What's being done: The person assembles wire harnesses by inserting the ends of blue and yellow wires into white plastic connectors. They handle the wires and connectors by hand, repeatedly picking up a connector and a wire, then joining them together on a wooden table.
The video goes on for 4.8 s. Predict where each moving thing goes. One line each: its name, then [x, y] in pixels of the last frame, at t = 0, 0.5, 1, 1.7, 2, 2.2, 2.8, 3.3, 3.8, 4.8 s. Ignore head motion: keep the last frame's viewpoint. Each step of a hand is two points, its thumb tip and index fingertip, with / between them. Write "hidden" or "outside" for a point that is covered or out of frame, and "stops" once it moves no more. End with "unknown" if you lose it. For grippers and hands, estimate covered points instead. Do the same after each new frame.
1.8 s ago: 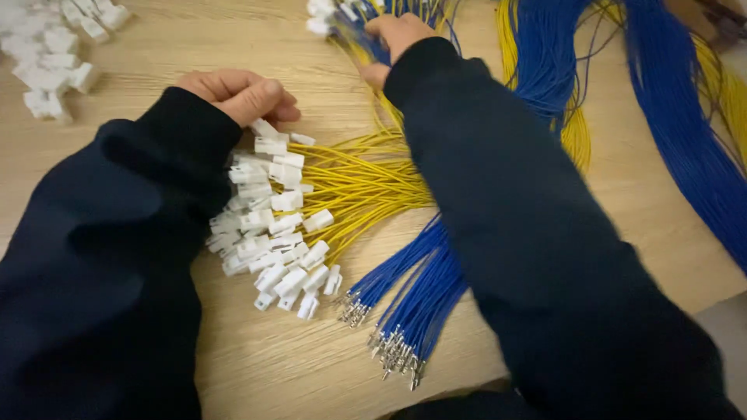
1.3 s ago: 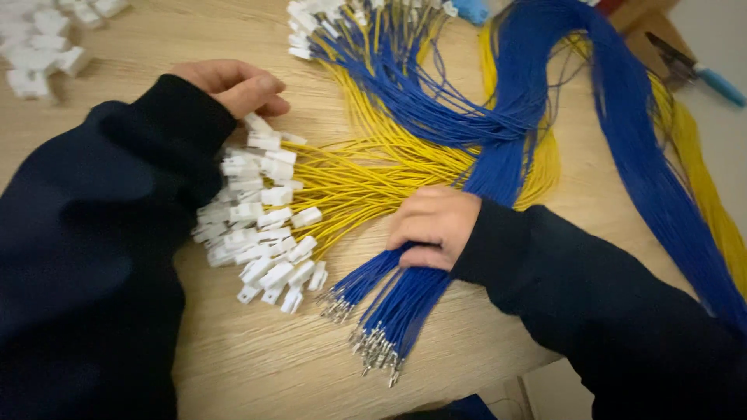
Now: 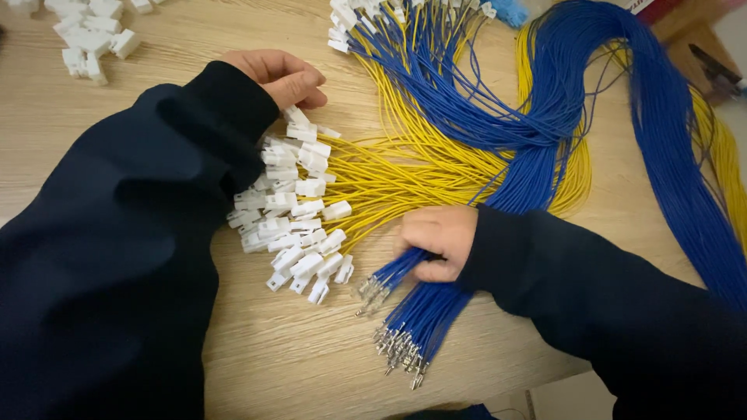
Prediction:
small bunch of blue wires with metal terminals: [400, 267] [401, 274] [411, 55] [351, 71] [362, 71] [355, 74] [356, 66] [351, 72] [343, 62] [352, 64]
bundle of yellow wires with white connectors: [338, 192] [338, 192] [338, 192] [338, 192] [338, 192] [338, 192] [338, 192] [338, 192] [338, 192] [354, 203]
left hand: [318, 77]/[320, 81] [317, 78]/[319, 80] [317, 87]/[319, 84] [312, 83]/[310, 79] [314, 83]/[311, 85] [312, 81]/[311, 81] [329, 117]/[320, 112] [365, 184]/[366, 144] [356, 205]/[348, 159] [388, 285]/[385, 216]
right hand: [408, 271]/[400, 258] [411, 275]/[410, 263] [397, 86]/[404, 89] [341, 96]/[357, 107] [336, 99]/[359, 98] [337, 98]/[348, 95] [345, 90]/[350, 84] [338, 96]/[345, 87] [333, 83]/[337, 77] [336, 84]/[343, 82]

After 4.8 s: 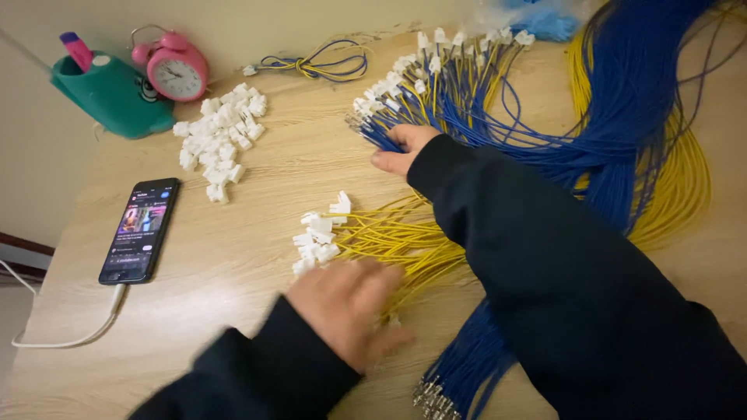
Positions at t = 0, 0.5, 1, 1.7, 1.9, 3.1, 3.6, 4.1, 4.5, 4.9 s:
small bunch of blue wires with metal terminals: [383, 139] [383, 140] [382, 137] [381, 175] [377, 182] [383, 170] [390, 160] [391, 160] [390, 157] [391, 145]
bundle of yellow wires with white connectors: [368, 264] [375, 270] [370, 274] [370, 274] [370, 274] [375, 288] [366, 275] stops
left hand: [412, 334]/[396, 271] [382, 227]/[377, 213] [371, 218]/[354, 211] [355, 224]/[354, 197] [353, 230]/[352, 210] [351, 264]/[350, 250] [335, 197]/[342, 178] [333, 196]/[334, 175] [337, 182]/[327, 185] [360, 192]/[352, 176]
right hand: [372, 159]/[381, 154] [373, 161]/[381, 155] [372, 157]/[381, 151] [394, 212]/[389, 196] [393, 219]/[387, 197] [380, 186]/[404, 174] [389, 178]/[412, 169] [389, 178]/[417, 169] [379, 174]/[406, 167] [392, 163]/[401, 164]

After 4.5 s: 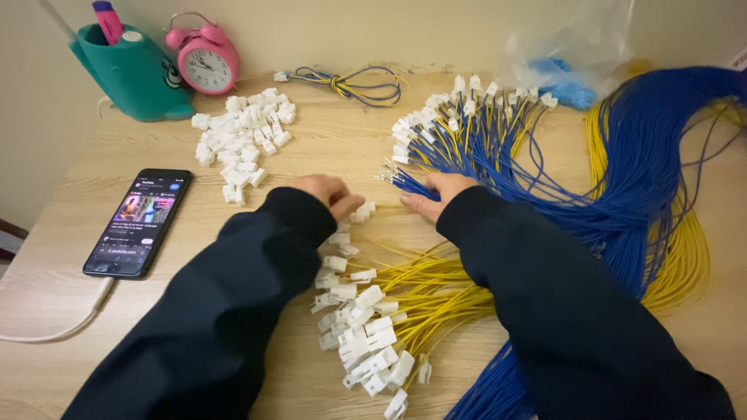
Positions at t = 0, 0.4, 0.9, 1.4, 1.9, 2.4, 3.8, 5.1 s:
small bunch of blue wires with metal terminals: [416, 186] [420, 174] [422, 156] [415, 168] [421, 160] [423, 168] stops
left hand: [361, 202]/[348, 202] [378, 214]/[372, 197] [384, 172]/[388, 164] [398, 175]/[394, 170] [387, 175]/[391, 167] [376, 168]/[384, 162] [390, 177]/[392, 172] [389, 160]/[389, 159]
right hand: [404, 201]/[427, 197] [418, 192]/[426, 194] [415, 169]/[426, 177] [405, 184]/[419, 185] [409, 176]/[421, 180] [416, 185]/[428, 191] [403, 185]/[412, 190] [406, 180]/[416, 186]

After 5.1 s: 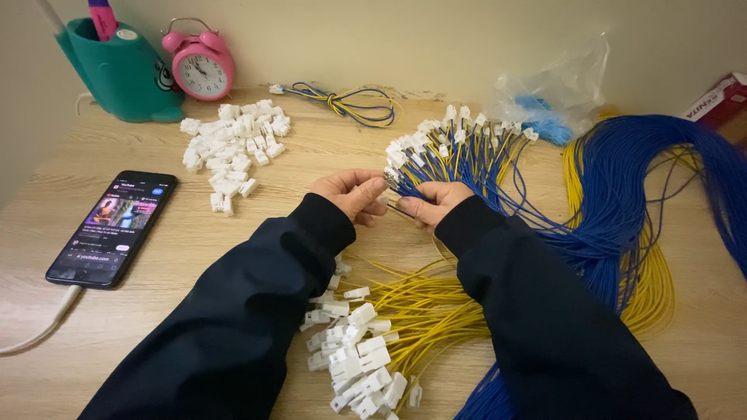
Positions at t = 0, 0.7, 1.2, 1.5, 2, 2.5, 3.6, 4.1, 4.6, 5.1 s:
small bunch of blue wires with metal terminals: [412, 190] [426, 180] [422, 190] [421, 189] [421, 191] [416, 191] [424, 186] [430, 177] [422, 189] [420, 182]
white connector with yellow wire: [383, 198] hidden hidden hidden hidden hidden hidden [368, 226] stops
white connector with yellow wire: hidden [371, 184] [372, 185] [374, 186] [378, 186] [385, 193] [379, 195] [378, 195] [371, 197] [370, 195]
left hand: [385, 182]/[383, 181] [373, 181]/[379, 171] [364, 178]/[373, 174] [367, 177]/[376, 174] [373, 180]/[377, 175] [383, 186]/[387, 181] [381, 186]/[381, 180] [385, 181]/[387, 166] [364, 199]/[369, 183] [345, 254]/[349, 239]
right hand: [399, 203]/[408, 208] [407, 193]/[419, 199] [405, 201]/[413, 202] [409, 202]/[415, 202] [409, 200]/[414, 202] [403, 207]/[409, 205] [407, 198]/[412, 189] [416, 186]/[418, 190] [402, 212]/[411, 205] [409, 198]/[418, 193]

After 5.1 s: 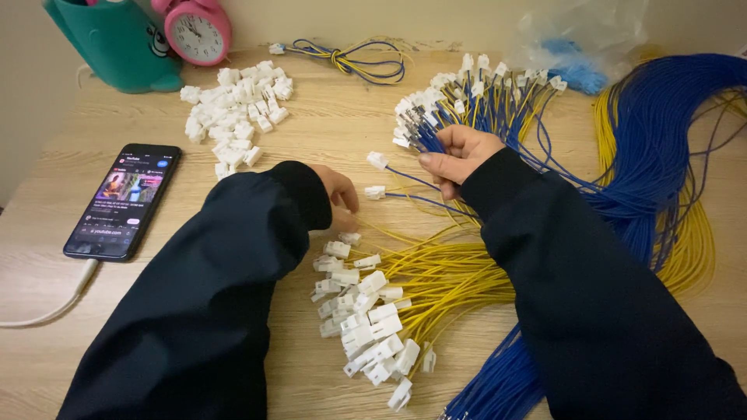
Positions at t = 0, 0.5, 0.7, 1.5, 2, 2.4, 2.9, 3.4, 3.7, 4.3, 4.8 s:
small bunch of blue wires with metal terminals: [431, 142] [427, 151] [429, 150] [414, 172] [436, 141] [459, 111] [430, 129] [433, 130] [431, 133] [426, 131] [426, 129]
white connector with yellow wire: [375, 192] [375, 192] [375, 192] [372, 206] [396, 157] hidden hidden hidden hidden hidden hidden
white connector with yellow wire: [377, 160] [378, 161] [376, 162] [371, 178] [404, 136] hidden hidden hidden hidden hidden hidden
white connector with yellow wire: hidden [353, 182] [353, 182] hidden hidden [374, 142] [390, 134] stops
left hand: [353, 222]/[358, 207] [357, 191]/[365, 176] [358, 190]/[364, 176] [356, 210]/[353, 198] [362, 191]/[361, 181] [389, 154]/[391, 139] [384, 130]/[387, 120] stops
right hand: [419, 161]/[428, 155] [414, 171]/[427, 173] [415, 167]/[427, 172] [401, 194]/[413, 197] [425, 153]/[426, 152] [445, 121]/[455, 113] [416, 143]/[428, 149] [416, 144]/[428, 143] [416, 151]/[429, 150] [419, 148]/[432, 153] [422, 146]/[431, 149]

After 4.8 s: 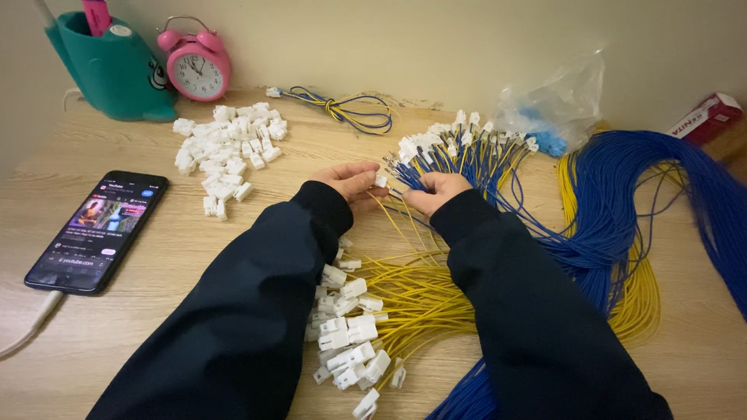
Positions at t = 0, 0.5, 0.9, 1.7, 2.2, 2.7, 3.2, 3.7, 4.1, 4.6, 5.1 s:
right hand: [408, 194]/[416, 196] [409, 193]/[416, 197] [406, 193]/[413, 198] [405, 196]/[413, 197] [403, 183]/[415, 191] [393, 199]/[410, 205] [397, 201]/[410, 203] [401, 201]/[412, 203] [398, 199]/[407, 202] [399, 200]/[408, 203] [402, 203]/[410, 203]

